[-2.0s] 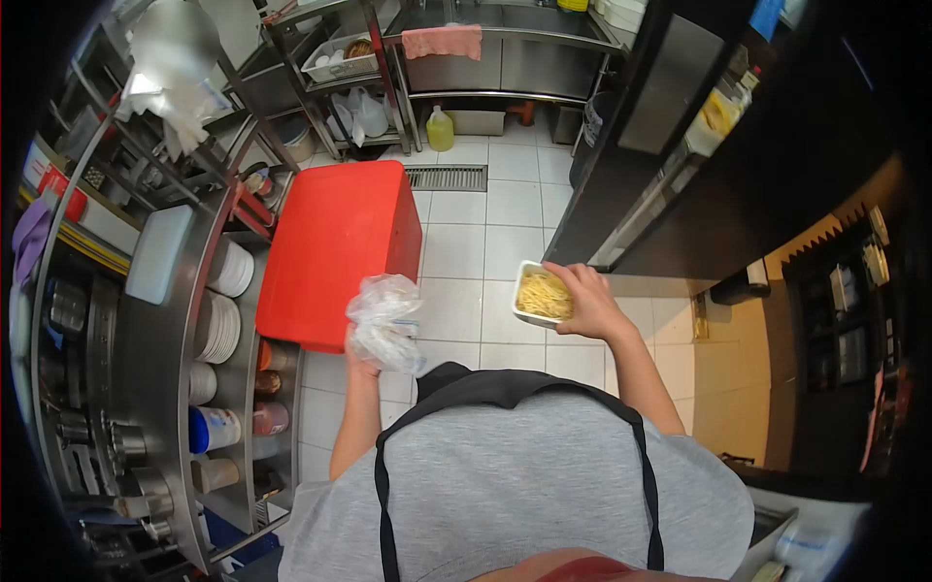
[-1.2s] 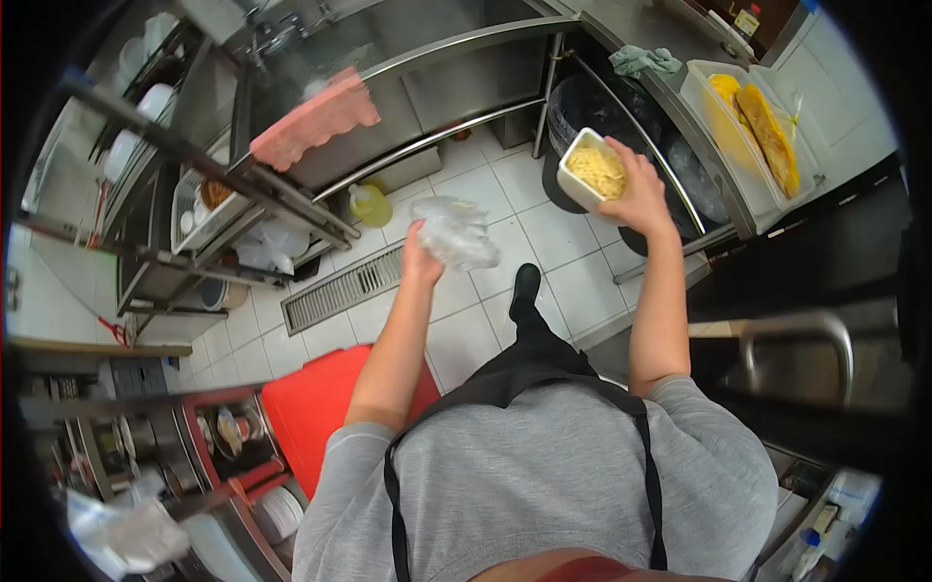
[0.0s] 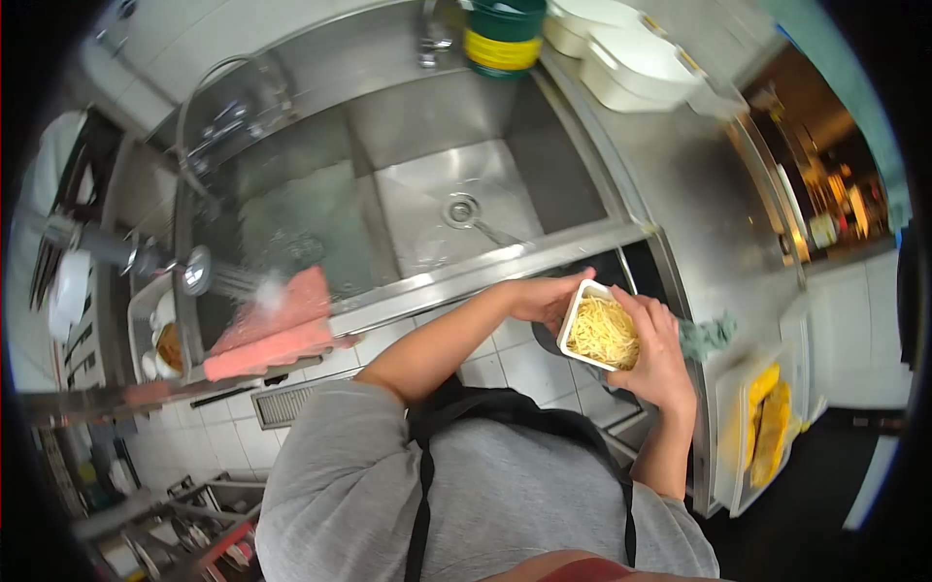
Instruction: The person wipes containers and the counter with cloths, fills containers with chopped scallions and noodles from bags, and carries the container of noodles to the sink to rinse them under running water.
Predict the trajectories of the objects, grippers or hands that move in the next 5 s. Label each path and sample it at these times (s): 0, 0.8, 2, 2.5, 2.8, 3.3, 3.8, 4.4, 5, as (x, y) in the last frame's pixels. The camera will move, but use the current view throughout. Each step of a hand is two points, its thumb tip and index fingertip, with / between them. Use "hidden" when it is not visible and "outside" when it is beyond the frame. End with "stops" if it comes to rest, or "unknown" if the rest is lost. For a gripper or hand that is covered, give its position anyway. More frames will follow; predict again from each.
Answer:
white container of noodles: (600, 329) (442, 144) (408, 146) (437, 166) (425, 167) (442, 173) (437, 180) (442, 175) (453, 164)
gray pre-rinse spray nozzle: (153, 259) (153, 259) (153, 259) (153, 259) (153, 259) (133, 252) (127, 245) (95, 208) (91, 171)
left hand: (596, 268)/(613, 295) (237, 154)/(256, 159) (329, 144)/(314, 133) (257, 302)/(261, 302) (152, 294)/(132, 287) (140, 260)/(108, 231) (136, 247)/(121, 218) (85, 215)/(88, 183) (69, 165)/(79, 147)
right hand: (618, 369)/(619, 291) (485, 169)/(434, 108) (449, 169)/(403, 113) (474, 191)/(429, 133) (466, 188)/(416, 130) (481, 198)/(434, 137) (479, 202)/(431, 144) (484, 199)/(439, 141) (493, 190)/(450, 132)

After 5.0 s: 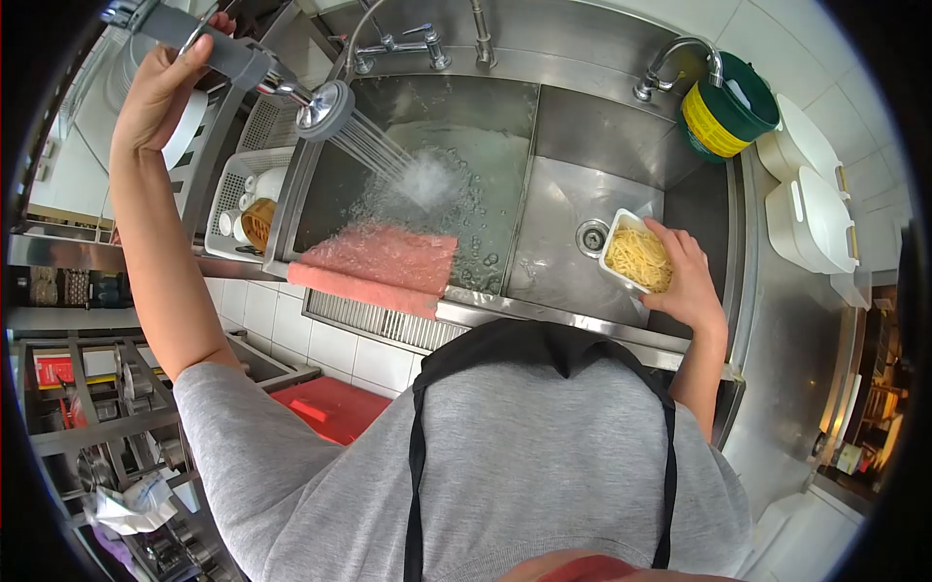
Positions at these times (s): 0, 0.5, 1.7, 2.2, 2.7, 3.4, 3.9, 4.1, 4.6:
white container of noodles: (636, 253) (639, 257) (647, 247) (648, 242) (630, 229) (618, 184) (655, 165) (655, 172) (677, 192)
gray pre-rinse spray nozzle: (233, 58) (232, 51) (266, 190) (276, 178) stops
left hand: (199, 49)/(221, 22) (152, 9)/outside (303, 200)/(249, 169) (512, 251)/(501, 179) (608, 192)/(615, 207) (594, 174)/(600, 177) (643, 162)/(636, 158) (644, 172)/(634, 163) (666, 157)/(641, 155)
right hand: (654, 299)/(652, 223) (655, 300)/(653, 223) (665, 289)/(662, 215) (666, 283)/(664, 207) (656, 230)/(643, 160) (661, 122)/(662, 115) (681, 159)/(688, 152) (675, 174)/(690, 169) (694, 188)/(691, 180)

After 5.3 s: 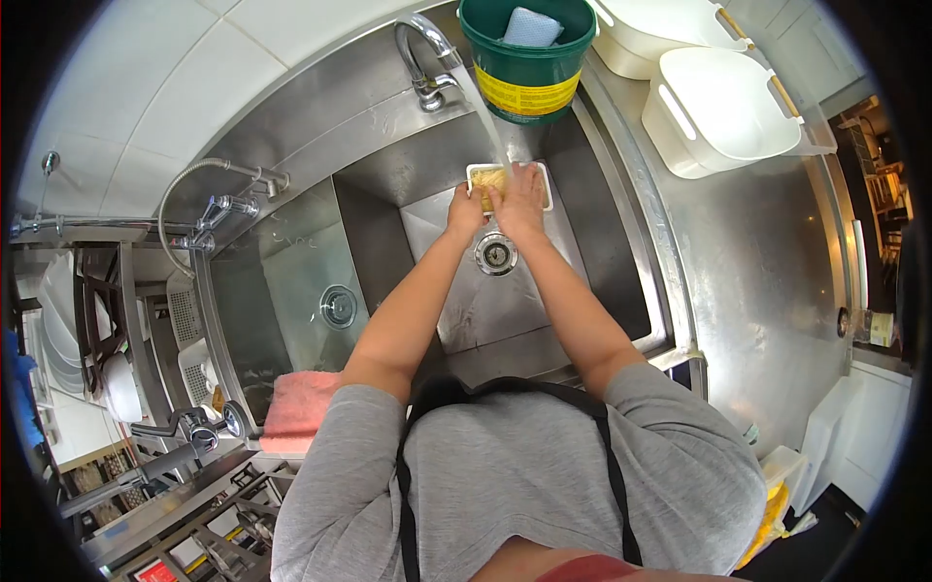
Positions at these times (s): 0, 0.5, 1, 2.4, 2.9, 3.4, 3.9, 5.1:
white container of noodles: (507, 186) (466, 151) (514, 176) (513, 176) (475, 153) (482, 157) (517, 170) (495, 172)
left hand: (478, 185)/(473, 184) (467, 159)/(443, 135) (491, 191)/(488, 190) (486, 184)/(466, 177) (485, 163)/(456, 142) (473, 164)/(443, 146) (502, 192)/(493, 185) (470, 184)/(459, 169)
right hand: (488, 187)/(519, 162) (461, 159)/(456, 149) (497, 185)/(513, 152) (498, 170)/(525, 151) (479, 158)/(469, 150) (485, 147)/(494, 142) (496, 175)/(516, 143) (474, 163)/(504, 144)

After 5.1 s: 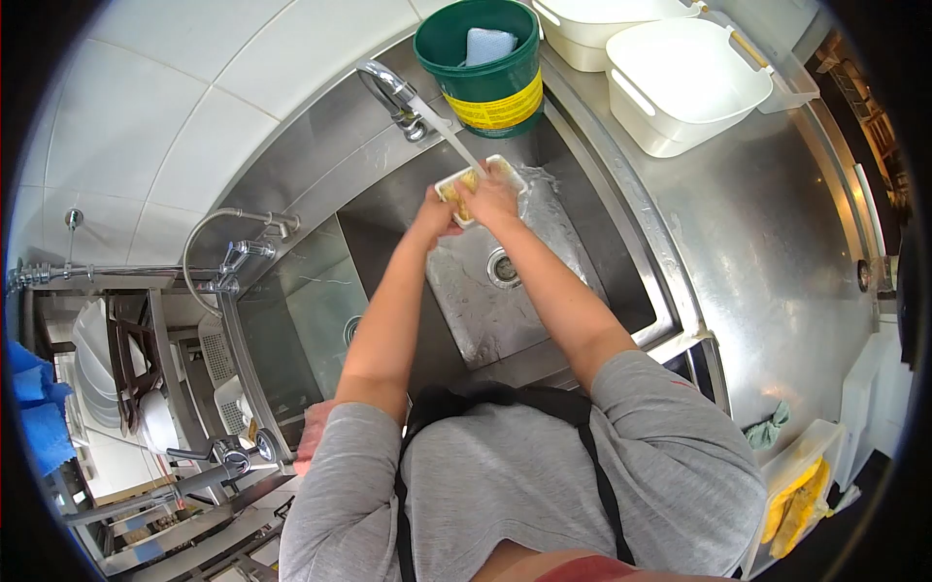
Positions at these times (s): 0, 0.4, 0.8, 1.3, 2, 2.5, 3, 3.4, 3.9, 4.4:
white container of noodles: (481, 188) (498, 192) (490, 195) (446, 240) (418, 260) (403, 272) (454, 290) (482, 324) (512, 348) (512, 362)
chrome faucet lever: (424, 116) (424, 116) (424, 116) (424, 116) (424, 116) (406, 116) (405, 125) stops
left hand: (458, 202)/(448, 191) (484, 218)/(465, 201) (480, 219)/(466, 204) (433, 271)/(422, 251) (409, 294)/(397, 277) (395, 308)/(382, 292) (422, 317)/(419, 286) (453, 332)/(454, 290) (474, 365)/(468, 326) (490, 370)/(482, 362)
right hand: (458, 182)/(485, 160) (484, 196)/(496, 165) (497, 157)/(498, 149) (457, 155)/(457, 162) (413, 171)/(419, 159) (390, 86)/(403, 83) (495, 320)/(440, 239) (526, 354)/(472, 289) (545, 381)/(525, 309) (542, 391)/(529, 316)

